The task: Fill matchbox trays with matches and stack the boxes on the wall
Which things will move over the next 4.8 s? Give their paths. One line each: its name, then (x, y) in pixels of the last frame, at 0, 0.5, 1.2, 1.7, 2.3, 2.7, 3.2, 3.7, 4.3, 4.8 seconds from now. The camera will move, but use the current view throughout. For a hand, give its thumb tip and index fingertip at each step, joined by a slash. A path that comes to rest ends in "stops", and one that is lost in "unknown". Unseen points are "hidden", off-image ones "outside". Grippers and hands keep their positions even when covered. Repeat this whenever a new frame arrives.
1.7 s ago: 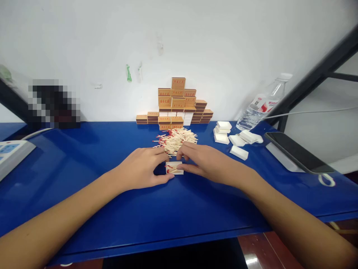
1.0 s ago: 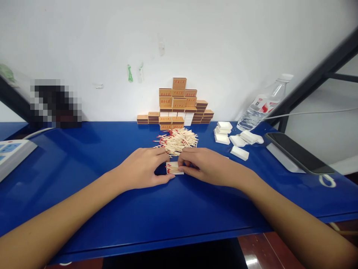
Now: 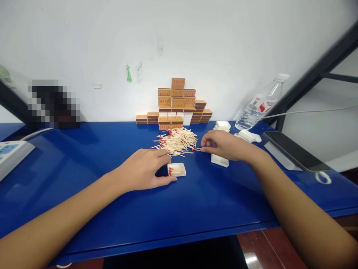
red-tipped wooden match: (197, 149) (188, 153) (192, 153) (186, 153) (178, 156) hidden hidden hidden hidden hidden
red-tipped wooden match: hidden hidden hidden hidden hidden (183, 153) (181, 151) (175, 166) hidden hidden
right hand: (201, 149)/(204, 149) (191, 153)/(195, 157) (195, 153)/(199, 156) (192, 152)/(196, 154) (183, 160)/(187, 163) (188, 153)/(189, 154) (186, 152)/(189, 154) (179, 163)/(185, 167) (189, 151)/(193, 155) (182, 153)/(188, 156)

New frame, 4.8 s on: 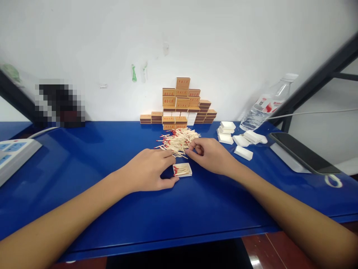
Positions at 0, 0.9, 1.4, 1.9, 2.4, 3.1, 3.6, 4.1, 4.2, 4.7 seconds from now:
red-tipped wooden match: (184, 150) (178, 172) (179, 175) (180, 178) hidden hidden hidden hidden hidden hidden
red-tipped wooden match: hidden hidden hidden hidden hidden (200, 142) (198, 147) (193, 150) (185, 157) hidden
right hand: (187, 152)/(193, 156) (181, 173)/(186, 177) (182, 179)/(183, 181) (185, 183)/(187, 183) (192, 161)/(196, 163) (205, 143)/(200, 144) (202, 147)/(204, 148) (196, 150)/(201, 155) (190, 157)/(195, 161) (203, 144)/(207, 146)

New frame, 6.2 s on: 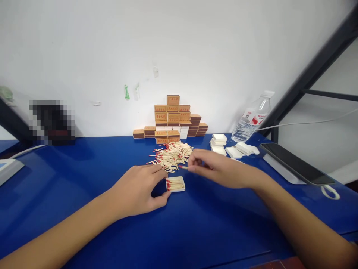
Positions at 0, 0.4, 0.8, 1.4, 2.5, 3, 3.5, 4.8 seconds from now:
white matchbox tray: (176, 185) (175, 184) (176, 185) (175, 184) (176, 185) (176, 185) (179, 196) (176, 189)
red-tipped wooden match: hidden hidden (186, 159) (185, 162) (183, 168) (176, 183) hidden hidden
red-tipped wooden match: hidden hidden hidden hidden hidden hidden (167, 169) (185, 173)
left hand: (167, 190)/(164, 184) (166, 189)/(163, 185) (167, 190)/(165, 184) (167, 190)/(163, 185) (166, 191)/(163, 186) (168, 191)/(163, 186) (168, 203)/(165, 195) (168, 195)/(165, 189)
right hand: (190, 167)/(194, 172) (188, 165)/(189, 169) (189, 161)/(192, 163) (189, 164)/(194, 169) (186, 167)/(191, 172) (183, 182)/(187, 184) (170, 170)/(173, 170) (189, 174)/(194, 174)

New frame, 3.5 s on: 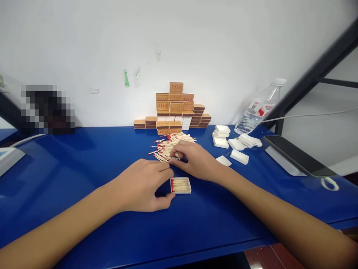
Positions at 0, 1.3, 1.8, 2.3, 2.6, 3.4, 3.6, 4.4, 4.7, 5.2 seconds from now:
white matchbox tray: (181, 185) (178, 179) stops
red-tipped wooden match: (168, 160) (186, 164) (185, 163) (179, 167) (175, 175) (176, 175) (173, 177) hidden hidden hidden
red-tipped wooden match: hidden hidden hidden hidden hidden hidden hidden (184, 167) (186, 166) (174, 176)
left hand: (170, 192)/(167, 184) (169, 185)/(166, 179) (168, 184)/(166, 178) (168, 182)/(164, 177) (168, 183)/(164, 177) (169, 182)/(164, 177) (168, 182)/(163, 177) (168, 183)/(165, 176) (169, 182)/(166, 176) (168, 183)/(162, 179)
right hand: (171, 160)/(174, 161) (190, 165)/(196, 165) (190, 165)/(195, 167) (186, 169)/(190, 171) (183, 175)/(186, 176) (182, 175)/(188, 178) (178, 176)/(181, 179) (189, 170)/(193, 168) (189, 167)/(195, 169) (180, 177)/(184, 178)

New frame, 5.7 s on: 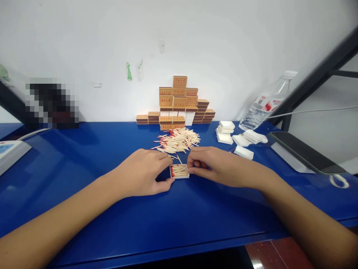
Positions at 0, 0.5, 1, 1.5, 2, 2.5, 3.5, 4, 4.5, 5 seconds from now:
white matchbox tray: (180, 171) (180, 172) (180, 171) (181, 172) (181, 172) (180, 172) (180, 171) (179, 169) (159, 136) (168, 151)
red-tipped wooden match: hidden hidden (190, 151) (184, 158) (179, 166) (178, 169) hidden hidden hidden hidden
red-tipped wooden match: hidden hidden hidden hidden hidden hidden hidden hidden (165, 158) (179, 159)
left hand: (171, 177)/(166, 172) (172, 177)/(166, 172) (172, 177)/(167, 172) (172, 177)/(168, 171) (173, 178)/(167, 173) (173, 177)/(167, 172) (173, 176)/(168, 171) (171, 173)/(167, 168) (152, 145)/(149, 138) (160, 157)/(157, 150)
right hand: (191, 170)/(196, 172) (187, 167)/(189, 169) (195, 155)/(199, 158) (190, 160)/(195, 164) (185, 169)/(188, 171) (183, 169)/(189, 172) (185, 165)/(189, 169) (182, 164)/(187, 167) (168, 160)/(175, 158) (186, 158)/(189, 162)

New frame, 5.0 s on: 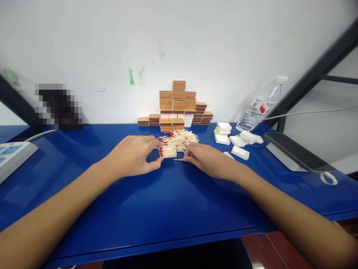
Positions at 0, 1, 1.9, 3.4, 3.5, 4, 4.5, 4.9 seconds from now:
white matchbox tray: (168, 151) (177, 168) stops
red-tipped wooden match: (179, 159) (174, 162) (175, 165) hidden hidden hidden hidden hidden
red-tipped wooden match: hidden hidden hidden hidden hidden (187, 149) (177, 166) (177, 167)
left hand: (161, 157)/(158, 150) (169, 173)/(165, 169) stops
right hand: (185, 158)/(189, 162) (179, 160)/(182, 163) (178, 164)/(183, 168) (180, 165)/(182, 166) (183, 158)/(185, 160) (191, 150)/(196, 153) (182, 166)/(186, 169) (183, 166)/(185, 168)

